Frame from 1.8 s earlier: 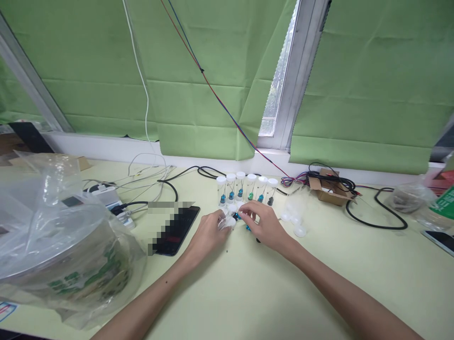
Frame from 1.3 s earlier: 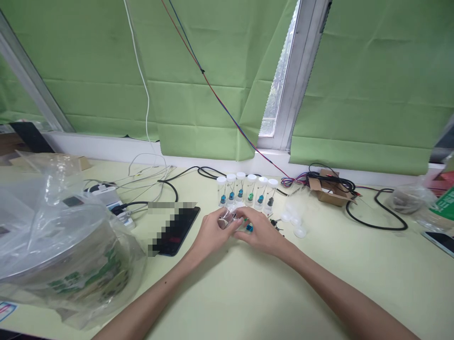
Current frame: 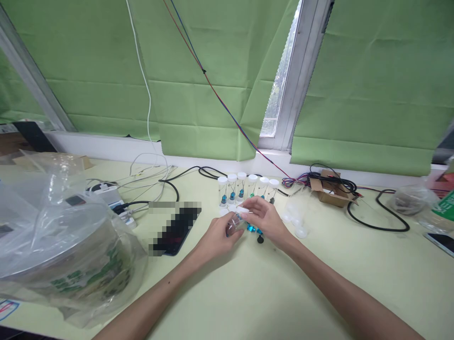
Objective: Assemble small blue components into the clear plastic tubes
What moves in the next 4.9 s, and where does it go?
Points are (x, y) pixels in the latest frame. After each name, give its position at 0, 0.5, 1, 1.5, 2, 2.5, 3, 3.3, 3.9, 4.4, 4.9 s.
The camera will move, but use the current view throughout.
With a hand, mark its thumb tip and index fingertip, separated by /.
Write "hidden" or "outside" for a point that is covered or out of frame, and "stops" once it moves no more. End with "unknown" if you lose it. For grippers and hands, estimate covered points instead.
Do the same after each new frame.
clear plastic tube: (233, 223) (235, 222) (236, 225) (235, 223) (238, 224) (242, 225) (243, 230) (244, 231) (244, 235) (242, 236) (243, 230)
white tube cap: (242, 211) (243, 214) (248, 215) (248, 216) (250, 218) hidden hidden hidden hidden hidden (264, 213)
blue component with metal pin: hidden hidden hidden hidden hidden (237, 229) (238, 235) (237, 238) (240, 240) (241, 240) (237, 237)
left hand: (242, 230)/(235, 232) (243, 231)/(235, 233) (245, 231)/(243, 230) (243, 231)/(242, 232) (244, 232)/(246, 221) (246, 231)/(247, 215) (248, 235)/(249, 220) (248, 238)/(250, 222) (250, 241)/(251, 226) (251, 242)/(253, 226) (251, 237)/(254, 224)
right hand: (241, 214)/(244, 208) (242, 221)/(236, 211) (245, 223)/(244, 215) (241, 221)/(242, 223) (245, 214)/(249, 224) (258, 201)/(262, 215) (259, 207)/(266, 219) (259, 208)/(266, 221) (259, 210)/(264, 225) (258, 210)/(265, 226) (250, 218)/(257, 222)

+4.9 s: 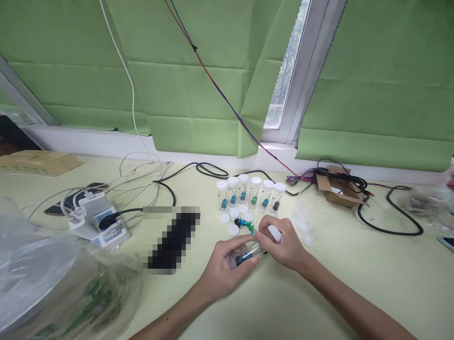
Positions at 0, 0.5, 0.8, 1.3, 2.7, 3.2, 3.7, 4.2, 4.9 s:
clear plastic tube: (248, 251) (249, 254) (247, 256) (242, 232) (223, 210) stops
white tube cap: (273, 233) (275, 237) (276, 236) (248, 219) (223, 198) stops
blue component with metal pin: (242, 258) (242, 258) (242, 256) (238, 238) (225, 218) stops
black smartphone: (175, 243) (175, 243) (175, 243) (175, 243) (175, 243) (174, 242) (180, 245) (190, 259) (199, 261)
left hand: (257, 259)/(260, 240) (255, 257)/(257, 239) (254, 255)/(255, 238) (244, 235)/(240, 227) (225, 224)/(218, 210) (194, 258)/(186, 238) (182, 260)/(167, 240) (191, 279)/(178, 271) (208, 280)/(185, 262)
right hand: (255, 234)/(264, 238) (253, 237)/(259, 237) (252, 236)/(254, 226) (249, 230)/(254, 208) (236, 301)/(236, 312) (237, 302)/(236, 316) (237, 302)/(235, 313) (210, 272)/(211, 253) (203, 263)/(206, 251)

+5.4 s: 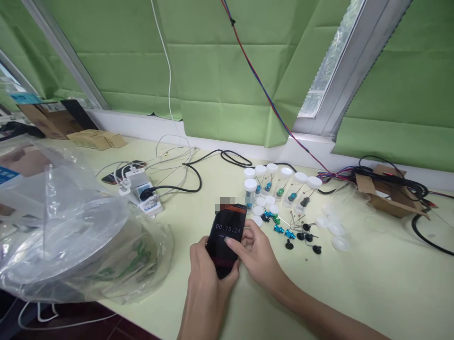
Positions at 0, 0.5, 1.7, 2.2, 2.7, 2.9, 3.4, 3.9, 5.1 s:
black smartphone: (226, 240) (225, 236) (219, 228) (218, 232) (223, 239) stops
white USB charger: hidden hidden hidden hidden (433, 149) (448, 166) (287, 197) (276, 228) (294, 235)
black USB cable with red plugs: (385, 177) (385, 177) hidden (389, 169) (424, 177) hidden (296, 209) (297, 176) (412, 215)
left hand: (233, 256)/(213, 237) (233, 253)/(211, 233) (215, 247)/(213, 237) (219, 239)/(204, 224) (325, 240)/(316, 216) (404, 212)/(360, 170) (289, 196)/(285, 187) (288, 227)/(283, 218) (300, 246)/(309, 216)

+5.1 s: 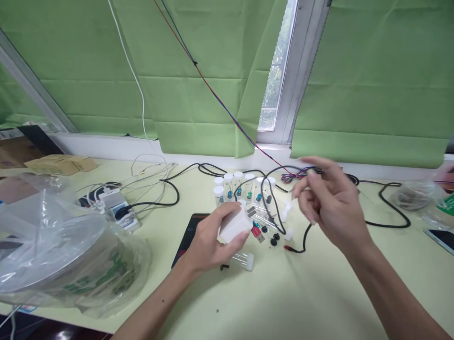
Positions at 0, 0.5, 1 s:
white USB charger: (236, 225) (235, 219) (209, 208)
black USB cable with red plugs: (282, 198) (266, 245) (259, 226)
left hand: (243, 233)/(243, 210) (241, 230)/(238, 200) (195, 199)/(214, 191)
right hand: (309, 173)/(298, 165) (255, 225)/(250, 206) (248, 202)/(252, 201)

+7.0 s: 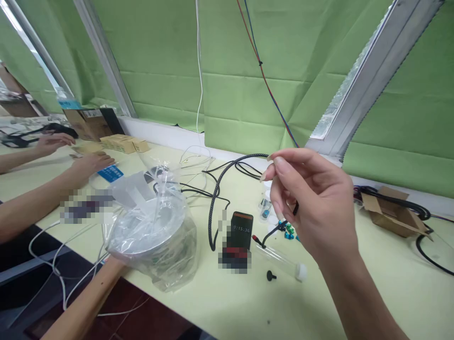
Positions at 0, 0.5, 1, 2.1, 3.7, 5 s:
black smartphone: (238, 241) (238, 241) (238, 241) (243, 236) (251, 205) (245, 227)
black USB cable with red plugs: (238, 161) (276, 168) (271, 149) (261, 317) outside (225, 310)
right hand: (281, 162)/(273, 161) (328, 169)/(314, 167) (345, 155)/(320, 154) (273, 228)/(278, 248) (274, 244)/(276, 262) (262, 255)/(257, 259)

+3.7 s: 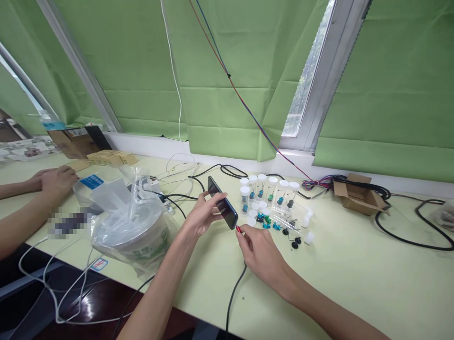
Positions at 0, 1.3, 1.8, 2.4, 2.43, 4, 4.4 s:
black smartphone: (223, 202) (220, 222) (222, 220) (217, 225) stops
black USB cable with red plugs: (233, 295) (192, 288) (190, 289) (187, 280) stops
left hand: (228, 194)/(216, 189) (225, 226)/(213, 193) (224, 226)/(213, 191) (222, 228)/(213, 199) (222, 228)/(213, 199) (205, 299)/(209, 288) (240, 283)/(241, 289)
right hand: (240, 233)/(242, 247) (233, 244)/(230, 249) (235, 244)/(232, 250) (234, 244)/(232, 249) (234, 244)/(232, 249) (248, 228)/(244, 234) (280, 225)/(277, 228)

